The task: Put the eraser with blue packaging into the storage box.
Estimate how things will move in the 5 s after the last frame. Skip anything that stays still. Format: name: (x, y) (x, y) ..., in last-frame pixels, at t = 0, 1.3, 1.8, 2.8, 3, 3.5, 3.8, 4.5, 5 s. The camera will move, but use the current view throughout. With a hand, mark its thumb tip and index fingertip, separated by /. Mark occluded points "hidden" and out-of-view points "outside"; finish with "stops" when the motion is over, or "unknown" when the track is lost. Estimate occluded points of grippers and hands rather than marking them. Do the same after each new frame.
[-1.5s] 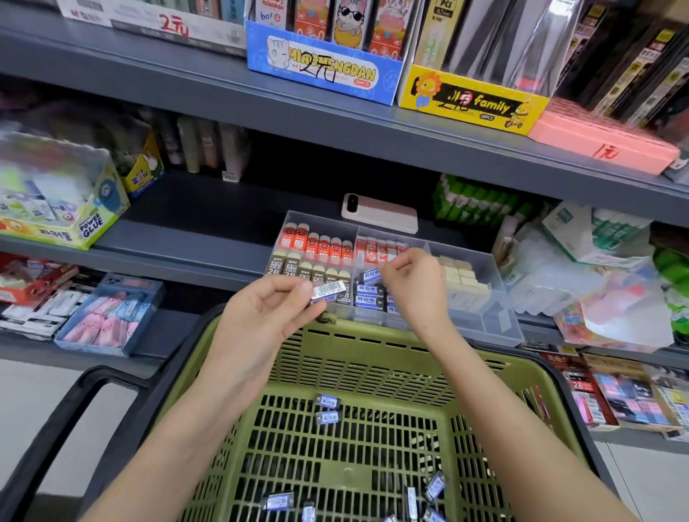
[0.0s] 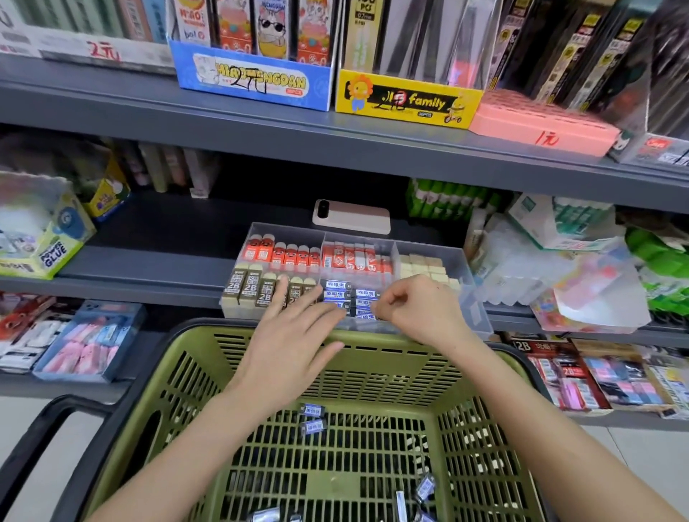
blue-wrapped eraser: (425, 488) (400, 491) hidden hidden hidden hidden hidden hidden hidden
bunch of blue-wrapped erasers: hidden hidden (342, 473) (326, 484) (319, 477) (311, 476) (315, 446) (292, 358) (273, 296)
blue-wrapped eraser: hidden outside outside outside outside (349, 438) hidden hidden hidden
blue-wrapped eraser: hidden outside outside outside outside (355, 462) hidden hidden hidden
blue-wrapped eraser: hidden hidden hidden hidden hidden hidden hidden (384, 302) (366, 292)
left hand: (342, 342)/(337, 316) (326, 439)/(326, 404) (354, 437)/(370, 465) (343, 436)/(359, 472) (333, 432)/(349, 464) (337, 429)/(344, 461) (334, 401)/(345, 434) (314, 362)/(330, 322) (290, 286)/(301, 257)
right hand: (372, 299)/(379, 314) (392, 499)/(392, 470) (398, 501)/(391, 482) outside/(372, 513) outside (347, 480)/(341, 435) (331, 467)/(306, 423) (390, 298)/(391, 291) (363, 295)/(358, 287)

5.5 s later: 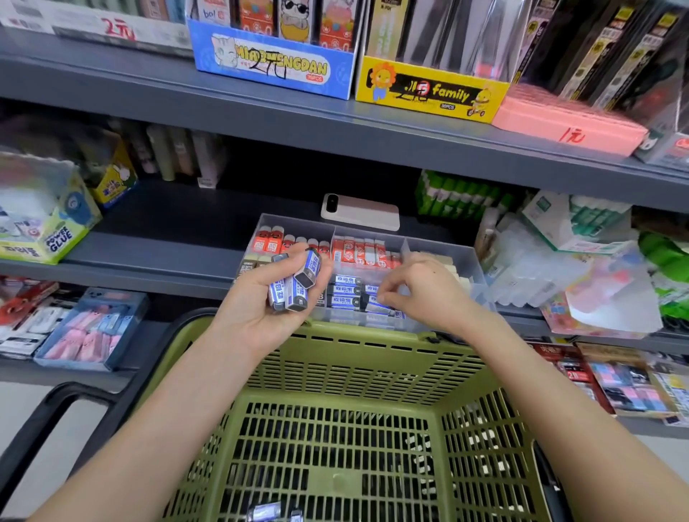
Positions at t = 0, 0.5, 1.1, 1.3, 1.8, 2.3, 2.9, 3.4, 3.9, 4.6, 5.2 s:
bunch of blue-wrapped erasers: (294, 283) (302, 284) (305, 283) (297, 280) (308, 283) (310, 279) (296, 301) (305, 308) (316, 317) (307, 317) (310, 310)
blue-wrapped eraser: hidden hidden (348, 261) (388, 274) (377, 292) hidden hidden hidden hidden hidden hidden
left hand: (312, 260)/(318, 246) (320, 265)/(320, 247) (331, 267)/(319, 243) (320, 259)/(310, 236) (334, 265)/(322, 243) (337, 256)/(325, 240) (318, 285)/(326, 259) (324, 296)/(338, 267) (348, 297)/(360, 273) (331, 300)/(350, 277) (340, 299)/(359, 281)
right hand: (376, 289)/(377, 293) (368, 297)/(365, 295) (354, 264)/(358, 267) (393, 277)/(400, 270) (383, 286)/(382, 280) (359, 282)/(362, 280) (384, 274)/(384, 270) (377, 270)/(377, 272) (394, 276)/(390, 265) (389, 294)/(382, 284) (363, 274)/(354, 251)

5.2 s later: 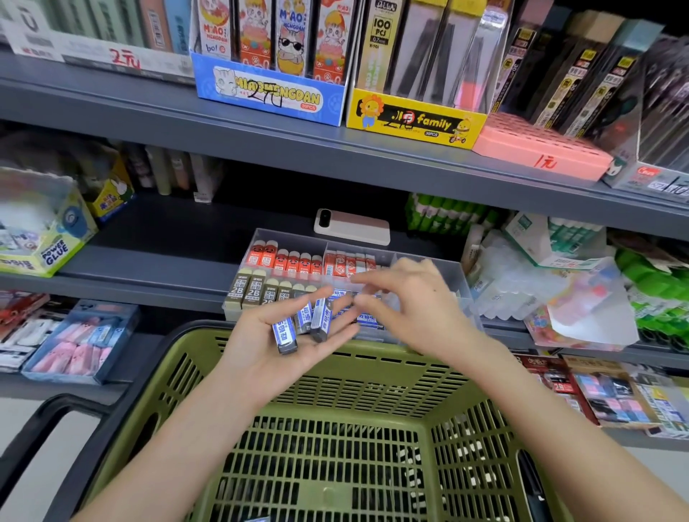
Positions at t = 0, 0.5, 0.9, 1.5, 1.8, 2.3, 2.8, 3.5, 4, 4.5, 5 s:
bunch of blue-wrapped erasers: (301, 324) (251, 315) (248, 309) (270, 327) (270, 316) (269, 301) (279, 292) hidden hidden hidden hidden
blue-wrapped eraser: hidden hidden hidden (358, 274) (362, 288) (338, 290) hidden hidden hidden hidden hidden
blue-wrapped eraser: hidden hidden hidden hidden hidden hidden hidden (281, 308) (288, 294) (291, 293) (321, 294)
left hand: (330, 314)/(349, 295) (284, 305)/(301, 272) (267, 286)/(301, 279) (301, 291)/(312, 311) (295, 293)/(295, 302) (283, 284)/(293, 296) (294, 288)/(295, 285) (285, 299)/(304, 287) (288, 280)/(295, 273) (290, 279)/(295, 271) (323, 280)/(321, 271)
right hand: (353, 289)/(344, 267) (339, 288)/(347, 285) (327, 301)/(338, 315) (366, 260)/(366, 261) (350, 295)/(364, 279) (330, 295)/(337, 287) (325, 278)/(326, 295) (359, 264)/(345, 249) (336, 284)/(334, 292) (333, 282)/(326, 287) (321, 286)/(303, 271)

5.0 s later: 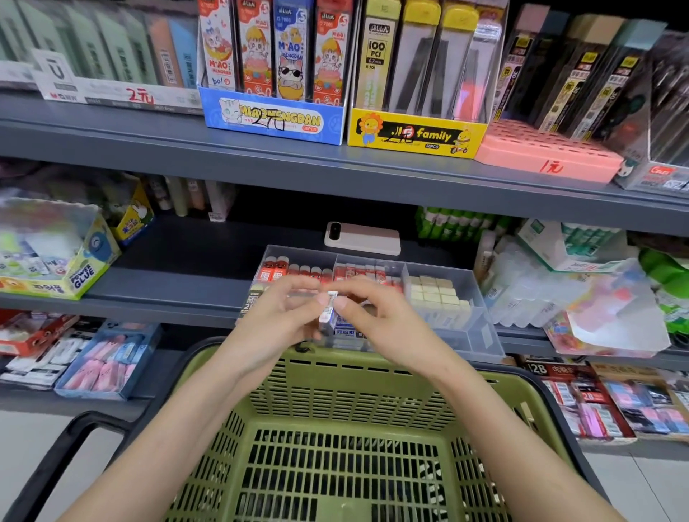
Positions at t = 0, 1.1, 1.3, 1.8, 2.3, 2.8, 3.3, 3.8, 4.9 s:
blue-wrapped eraser: hidden outside outside outside (301, 498) (260, 462) (231, 430) (250, 431) (320, 358)
blue-wrapped eraser: hidden outside outside outside (309, 496) (270, 465) (233, 433) (250, 426) hidden
blue-wrapped eraser: hidden outside outside outside (355, 484) hidden hidden hidden hidden
blue-wrapped eraser: hidden outside outside outside outside outside outside (318, 446) hidden
left hand: (330, 295)/(329, 285) (322, 366)/(319, 356) (323, 461)/(327, 438) outside/(304, 518) (318, 485)/(322, 484) (285, 409)/(292, 439) (249, 375)/(267, 401) (266, 396)/(282, 397) (354, 308)/(362, 318)
right hand: (328, 301)/(310, 287) (357, 335)/(357, 341) (335, 506)/(340, 503) outside (341, 486)/(359, 496) (316, 488)/(316, 508) outside (328, 449)/(331, 441) (360, 302)/(353, 298)

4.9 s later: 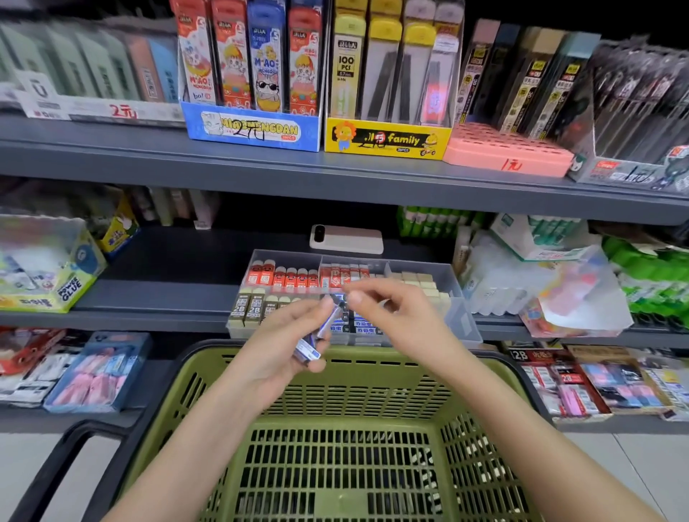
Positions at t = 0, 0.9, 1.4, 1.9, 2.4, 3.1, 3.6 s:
blue-wrapped eraser: (308, 349) (284, 330) (284, 342) (320, 340) (305, 317) (325, 313) (376, 283)
left hand: (338, 302)/(346, 312) (301, 306)/(312, 299) (316, 299)/(325, 294) (349, 292)/(355, 303) (307, 301)/(315, 296) (329, 295)/(329, 287) (364, 295)/(361, 277)
right hand: (344, 297)/(337, 293) (364, 302)/(370, 301) (352, 307)/(360, 312) (374, 271)/(366, 277) (365, 296)/(368, 299) (353, 283)/(345, 288) (387, 283)/(386, 281)

